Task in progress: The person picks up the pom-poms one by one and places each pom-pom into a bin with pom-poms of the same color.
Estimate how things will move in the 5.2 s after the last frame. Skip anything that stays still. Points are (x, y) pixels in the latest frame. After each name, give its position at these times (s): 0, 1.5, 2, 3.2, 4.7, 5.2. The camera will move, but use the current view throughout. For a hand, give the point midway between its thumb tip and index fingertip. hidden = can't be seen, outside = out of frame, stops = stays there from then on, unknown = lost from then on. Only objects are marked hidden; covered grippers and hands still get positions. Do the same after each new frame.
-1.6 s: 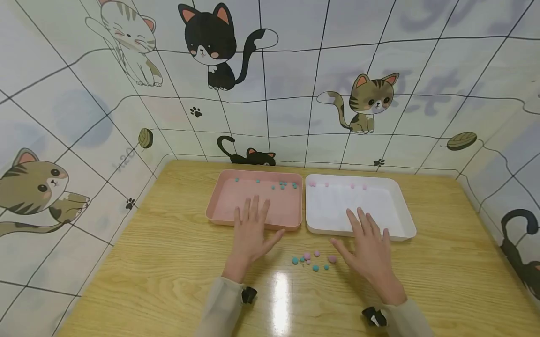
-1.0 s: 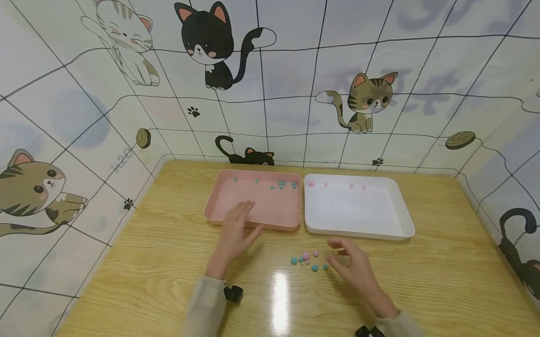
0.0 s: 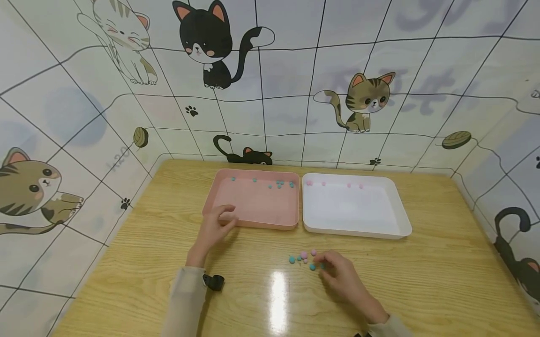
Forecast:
small teal pom-pom: (322, 267) hidden hidden hidden (230, 214) (230, 214)
right hand: (322, 269) (318, 259) (311, 239) (276, 206) (264, 198) (274, 203)

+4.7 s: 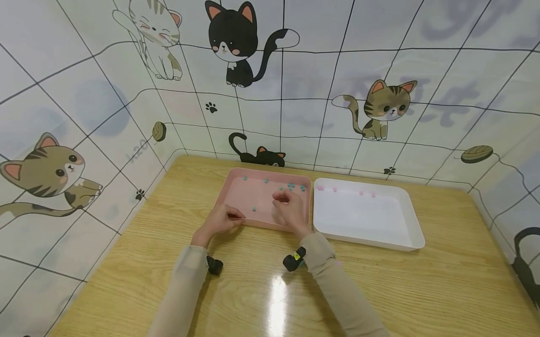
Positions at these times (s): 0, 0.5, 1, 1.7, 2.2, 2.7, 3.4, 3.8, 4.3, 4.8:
large teal pom-pom: (321, 272) (321, 272) (321, 272) (321, 272) (321, 272) (321, 272) (320, 272) (319, 274) (320, 270) (320, 260)
right hand: (277, 199) (287, 203) (302, 217) (318, 242) (320, 259) (321, 270) (319, 273) (319, 274) (320, 272) (320, 259)

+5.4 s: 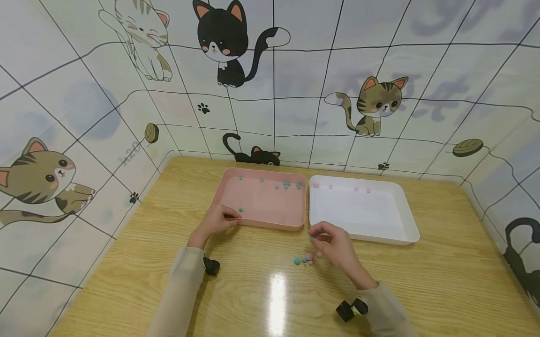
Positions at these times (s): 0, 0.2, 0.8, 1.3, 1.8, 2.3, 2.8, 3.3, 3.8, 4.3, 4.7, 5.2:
large teal pom-pom: (311, 237) (308, 232) hidden hidden hidden hidden (248, 210) stops
right hand: (314, 238) (310, 231) (300, 215) (289, 206) (283, 202) (280, 199) (280, 199) (284, 199) (290, 207) (293, 223) (294, 240) (295, 253)

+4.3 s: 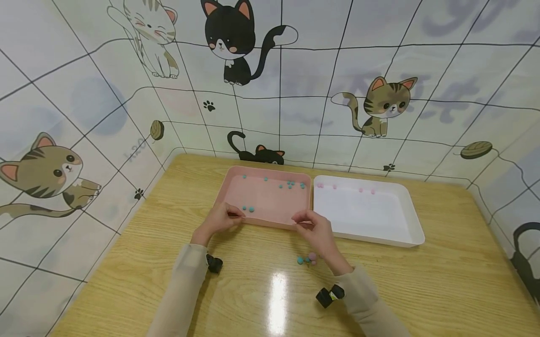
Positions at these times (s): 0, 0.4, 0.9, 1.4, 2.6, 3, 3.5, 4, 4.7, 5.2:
large teal pom-pom: (300, 260) (300, 260) (300, 260) (300, 260) (301, 259) (300, 250) (296, 235) (294, 222) hidden hidden
right hand: (297, 223) (298, 240) (298, 253) (298, 257) (299, 259) (298, 249) (296, 234) (293, 221) (287, 212) (283, 205)

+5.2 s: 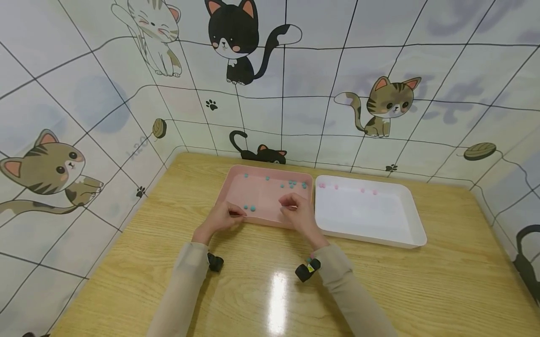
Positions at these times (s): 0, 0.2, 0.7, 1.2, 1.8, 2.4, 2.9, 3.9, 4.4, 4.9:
right hand: (284, 205) (283, 203) (281, 198) (287, 201) (295, 221) (300, 248) (305, 255) (307, 259) (308, 256) (308, 244)

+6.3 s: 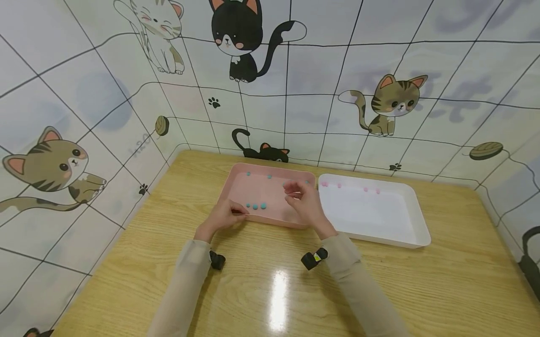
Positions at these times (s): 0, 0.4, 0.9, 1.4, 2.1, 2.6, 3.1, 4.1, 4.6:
left hand: (251, 218) (251, 218) (251, 218) (252, 217) (254, 219) (267, 218) (293, 233) (328, 252) (328, 255)
right hand: (288, 192) (284, 186) (282, 184) (294, 188) (346, 205) (380, 218) (392, 230) (387, 240) (386, 240)

